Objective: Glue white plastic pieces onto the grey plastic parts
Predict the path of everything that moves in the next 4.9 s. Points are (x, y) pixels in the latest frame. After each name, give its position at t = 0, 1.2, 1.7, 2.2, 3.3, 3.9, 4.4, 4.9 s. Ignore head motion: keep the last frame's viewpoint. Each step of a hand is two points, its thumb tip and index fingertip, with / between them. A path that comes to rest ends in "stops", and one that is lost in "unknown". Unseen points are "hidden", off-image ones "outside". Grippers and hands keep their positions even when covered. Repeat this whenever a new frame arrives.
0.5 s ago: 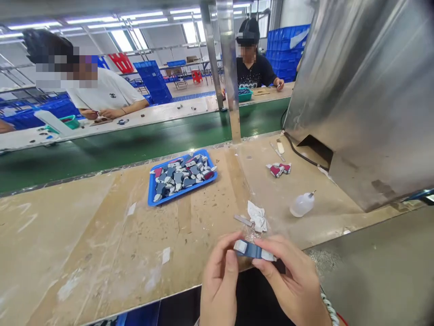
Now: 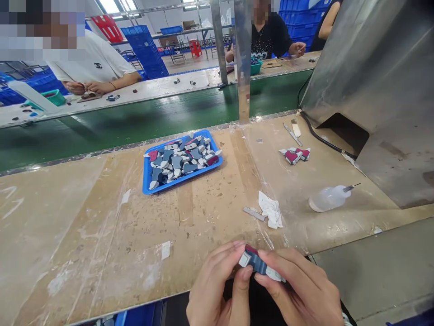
grey, maroon and white plastic part: (258, 263) (239, 236) (244, 233) (246, 237) (248, 238) (252, 245) (256, 244) (252, 241)
translucent glue bottle with needle tip: (329, 198) (341, 200) (340, 220) hidden (299, 243) (321, 231) (316, 237) (314, 237)
left hand: (241, 264)/(245, 253) (236, 244)/(232, 233) (236, 246)/(245, 242) (237, 252)/(250, 251) (243, 250)/(251, 251) (245, 260)/(255, 260) (252, 253)/(255, 247) (245, 252)/(251, 251)
right hand: (265, 272)/(259, 263) (315, 204)/(340, 194) (334, 232)/(346, 207) unknown

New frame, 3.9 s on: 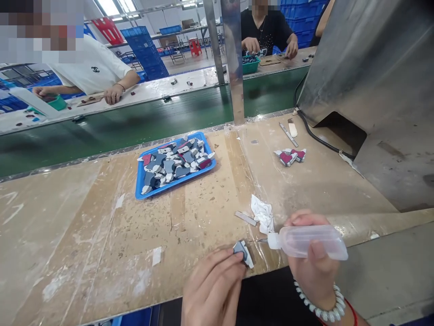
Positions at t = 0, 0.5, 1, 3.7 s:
grey, maroon and white plastic part: (242, 253) (245, 252) (242, 249) (285, 287)
translucent glue bottle with needle tip: (309, 242) (305, 248) (303, 248) (325, 203)
left hand: (235, 268)/(245, 269) (241, 261)/(245, 255) (235, 260)/(241, 259) (279, 300)/(279, 278)
right hand: (307, 239)/(295, 231) (288, 248)/(287, 238) (282, 247)/(285, 239) (319, 293)/(275, 272)

